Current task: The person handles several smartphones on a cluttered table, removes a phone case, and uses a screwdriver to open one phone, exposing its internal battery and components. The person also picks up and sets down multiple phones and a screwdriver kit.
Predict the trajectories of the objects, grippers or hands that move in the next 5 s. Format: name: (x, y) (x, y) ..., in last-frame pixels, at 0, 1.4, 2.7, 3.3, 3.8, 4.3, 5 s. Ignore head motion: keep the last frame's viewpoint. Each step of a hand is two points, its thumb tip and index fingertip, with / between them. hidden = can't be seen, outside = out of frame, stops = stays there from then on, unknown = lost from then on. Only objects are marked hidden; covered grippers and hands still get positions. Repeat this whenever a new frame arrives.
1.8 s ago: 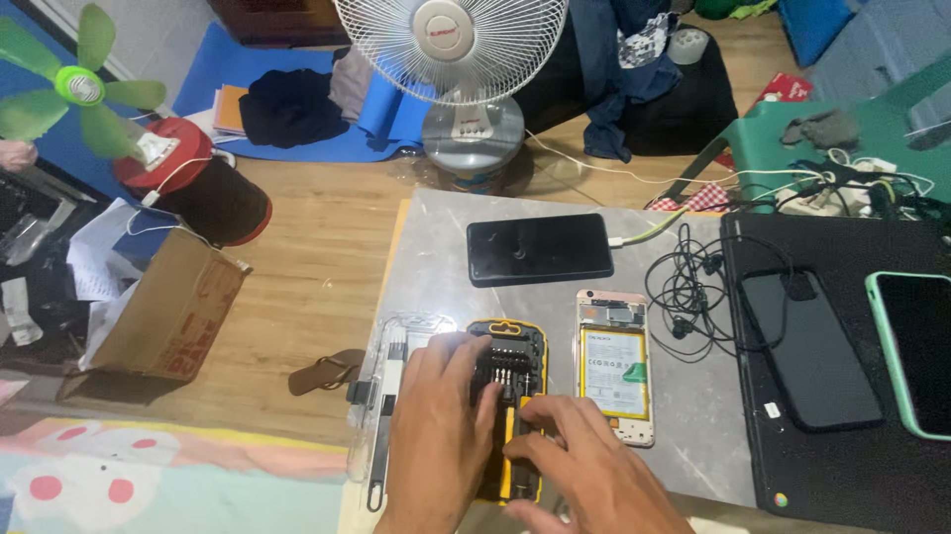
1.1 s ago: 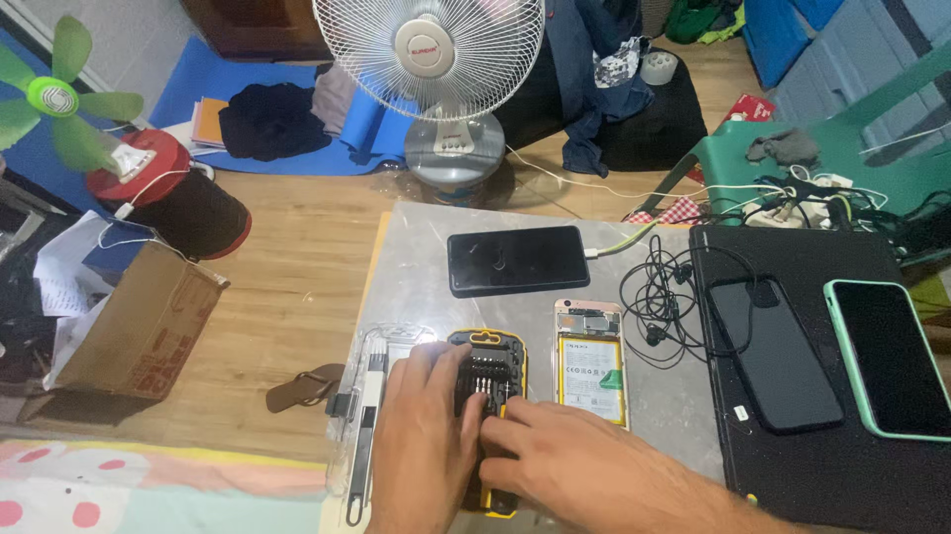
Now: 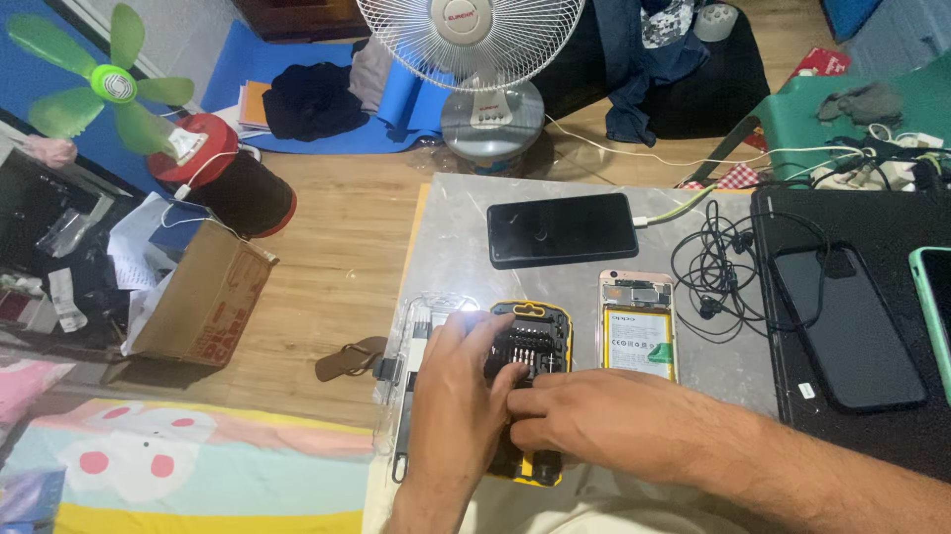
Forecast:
black and yellow screwdriver: hidden (557, 330) (593, 288) (578, 345) (563, 325) (547, 323) (551, 333)
left hand: (517, 372)/(506, 317) (522, 368)/(508, 319) (527, 367)/(510, 310) (520, 362)/(474, 289) (521, 360)/(487, 308) (480, 322)/(488, 318) (486, 328)/(491, 324)
right hand: (560, 454)/(539, 451) (562, 346)/(551, 327) (598, 271)/(590, 259) (576, 365)/(588, 334) (561, 348)/(582, 325) (554, 344)/(568, 323) (546, 352)/(562, 331)

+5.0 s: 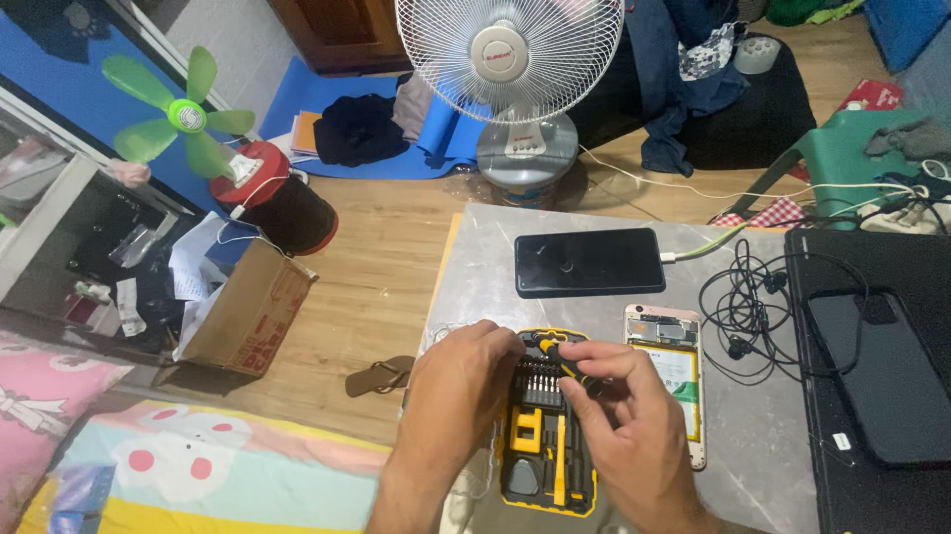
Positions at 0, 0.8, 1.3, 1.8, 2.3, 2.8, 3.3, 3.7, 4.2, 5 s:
black and yellow screwdriver: (575, 368) (567, 361) (627, 367) (575, 371) (576, 362) (570, 347) (571, 369) (593, 341) (815, 316) (820, 319)
small metal screwdriver bit: hidden hidden hidden hidden hidden hidden hidden (547, 336) (639, 309) (673, 315)
left hand: (511, 359)/(516, 356) (513, 360)/(513, 349) (514, 361)/(512, 350) (513, 355)/(520, 349) (516, 366)/(519, 352) (516, 356)/(517, 342) (539, 330)/(537, 330) (537, 332)/(531, 326) (613, 313)/(610, 299) (673, 320)/(654, 300)
right hand: (570, 387)/(587, 366) (566, 383)/(587, 365) (616, 375)/(646, 354) (566, 388)/(577, 370) (558, 386)/(583, 375) (560, 398)/(561, 375) (572, 384)/(568, 357) (588, 353)/(603, 331) (882, 319)/(929, 303) (899, 321)/(916, 301)

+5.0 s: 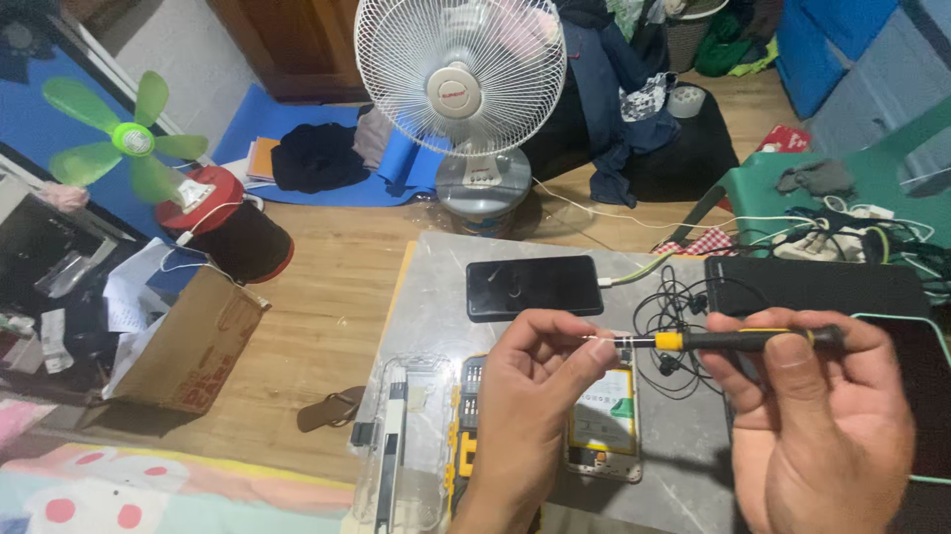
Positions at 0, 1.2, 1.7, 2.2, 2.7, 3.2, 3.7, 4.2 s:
black and yellow screwdriver: (728, 340) (724, 364) (733, 363) (714, 421) (660, 444) (652, 442) (649, 441) (622, 442)
small metal screwdriver bit: (603, 340) (621, 371) (622, 369) (634, 448) (594, 460) stops
left hand: (603, 344)/(587, 326) (619, 386)/(615, 369) (621, 386)/(615, 359) (562, 455)/(564, 412) (568, 457)/(551, 426) (570, 456)/(558, 423) stops
right hand: (788, 340)/(802, 321) (779, 356)/(775, 345) (719, 370)/(741, 333) (699, 437)/(723, 388) (646, 464)/(663, 420) (642, 459)/(657, 415) (639, 459)/(653, 415) (609, 470)/(641, 411)

